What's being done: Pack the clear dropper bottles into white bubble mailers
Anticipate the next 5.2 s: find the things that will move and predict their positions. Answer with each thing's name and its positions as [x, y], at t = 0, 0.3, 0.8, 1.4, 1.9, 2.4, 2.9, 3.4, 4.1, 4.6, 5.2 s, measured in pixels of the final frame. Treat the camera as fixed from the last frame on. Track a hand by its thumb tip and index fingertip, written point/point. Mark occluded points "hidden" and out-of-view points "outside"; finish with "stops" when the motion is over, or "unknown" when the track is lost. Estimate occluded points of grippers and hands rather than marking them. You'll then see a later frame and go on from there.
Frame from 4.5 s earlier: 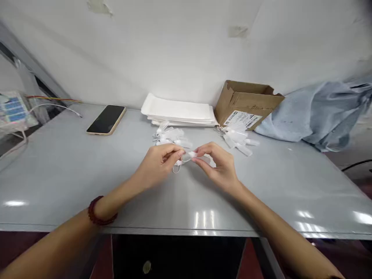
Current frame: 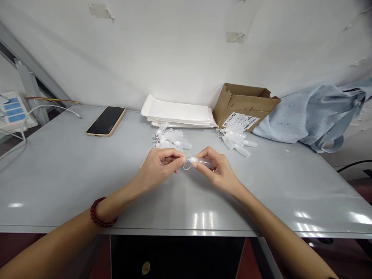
clear dropper bottle with white cap: [201, 161] [201, 162] [201, 162] [200, 163] [200, 160] [187, 150] [188, 152] stops
clear dropper bottle with white cap: hidden hidden hidden hidden hidden hidden hidden hidden [212, 153] [206, 159] [206, 159]
left hand: [186, 160]/[186, 165] [186, 161]/[187, 166] [185, 162]/[187, 167] [186, 162]/[187, 168] [187, 159]/[186, 166] [177, 155]/[178, 160] [177, 155]/[165, 168] [177, 156]/[164, 167] [179, 157]/[179, 161] [183, 158]/[186, 160] [187, 157]/[186, 167]
right hand: [192, 165]/[196, 164] [191, 166]/[196, 164] [191, 166]/[195, 165] [191, 166]/[194, 164] [190, 164]/[194, 161] [214, 145]/[213, 143] [236, 147]/[239, 147] [241, 153]/[237, 153] [206, 156]/[203, 156] [201, 161]/[195, 161] [200, 162]/[193, 160]

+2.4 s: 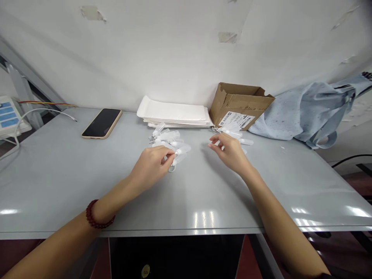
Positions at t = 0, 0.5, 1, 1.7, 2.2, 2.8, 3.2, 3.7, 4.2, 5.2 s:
clear dropper bottle with white cap: hidden hidden hidden [209, 152] [203, 159] [202, 159] [201, 160] stops
left hand: [174, 155]/[175, 160] [173, 155]/[162, 169] [173, 156]/[160, 167] [176, 157]/[176, 161] [179, 158]/[183, 160] [183, 157]/[183, 167] [185, 157]/[183, 168] [184, 159]/[183, 170] stops
right hand: [211, 145]/[210, 142] [233, 146]/[236, 145] [238, 151]/[234, 152] [203, 155]/[200, 155] [197, 161]/[192, 161] [196, 162]/[189, 160] [195, 163]/[189, 162] stops

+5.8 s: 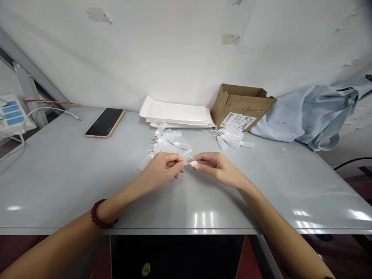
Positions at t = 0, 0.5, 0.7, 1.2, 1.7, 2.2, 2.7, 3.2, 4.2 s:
clear dropper bottle with white cap: [201, 164] [201, 162] [203, 159] [201, 163] [200, 163] [199, 165] [199, 165] [197, 159] [187, 161]
left hand: [186, 163]/[185, 171] [187, 161]/[185, 170] [184, 156]/[183, 167] [186, 161]/[186, 169] [185, 163]/[184, 171] [186, 164]/[185, 172] [186, 165]/[185, 173] [184, 166]/[181, 175] [172, 159]/[167, 165]
right hand: [195, 166]/[187, 164] [194, 165]/[187, 163] [196, 161]/[189, 160] [194, 165]/[187, 166] [192, 166]/[186, 166] [192, 167]/[187, 167] [191, 167]/[186, 166] [201, 155]/[198, 151] [224, 150]/[217, 145]

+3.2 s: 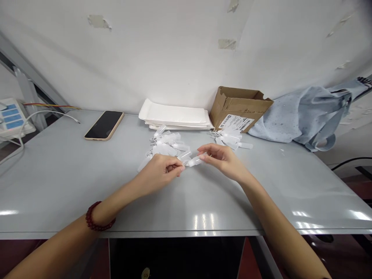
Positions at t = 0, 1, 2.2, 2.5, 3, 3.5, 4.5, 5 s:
clear dropper bottle with white cap: [196, 160] [186, 163] stops
clear dropper bottle with white cap: hidden [222, 145] [208, 152] [207, 152] [205, 155] [200, 157] [198, 163] [199, 160]
left hand: [182, 168]/[180, 177] [171, 161]/[166, 167] [182, 158]/[181, 167] [187, 163]/[184, 166] [182, 159]/[182, 169] [184, 163]/[185, 172] [183, 169]/[181, 182] [183, 167]/[189, 169]
right hand: [200, 157]/[197, 153] [222, 151]/[216, 147] [210, 150]/[211, 149] [210, 150]/[211, 149] [209, 151]/[206, 153] [205, 152]/[201, 156] [201, 158]/[195, 164] [202, 154]/[197, 161]

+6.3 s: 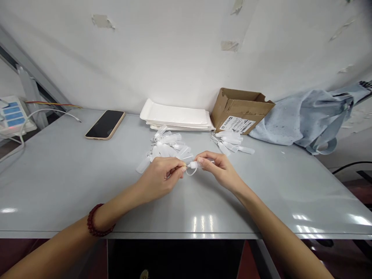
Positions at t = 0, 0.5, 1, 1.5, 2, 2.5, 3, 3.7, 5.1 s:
clear dropper bottle with white cap: [200, 164] [202, 162] [202, 162] [200, 164] [197, 153] [185, 150] stops
clear dropper bottle with white cap: hidden hidden hidden hidden hidden [226, 147] [223, 146] [197, 158] [198, 159]
left hand: [182, 168]/[185, 175] [185, 168]/[190, 171] [185, 166]/[188, 170] [182, 167]/[184, 176] [179, 158]/[181, 163] [171, 160]/[168, 166] [170, 152]/[168, 160] [178, 153]/[178, 141] [181, 155]/[183, 155]
right hand: [198, 159]/[193, 165] [202, 157]/[197, 162] [202, 156]/[198, 162] [198, 159]/[194, 165] [207, 147]/[200, 151] [223, 149]/[225, 145] [221, 149]/[219, 146] [202, 158]/[193, 157] [204, 156]/[194, 158]

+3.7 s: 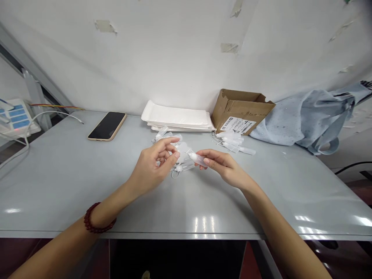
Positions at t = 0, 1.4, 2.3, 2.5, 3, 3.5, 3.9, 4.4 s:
left hand: [179, 154]/[180, 142] [182, 156]/[184, 156] [182, 156]/[184, 157] [181, 156]/[183, 157] [181, 158]/[184, 159] [182, 157]/[183, 156] [182, 157]/[184, 162] [182, 161]/[184, 166]

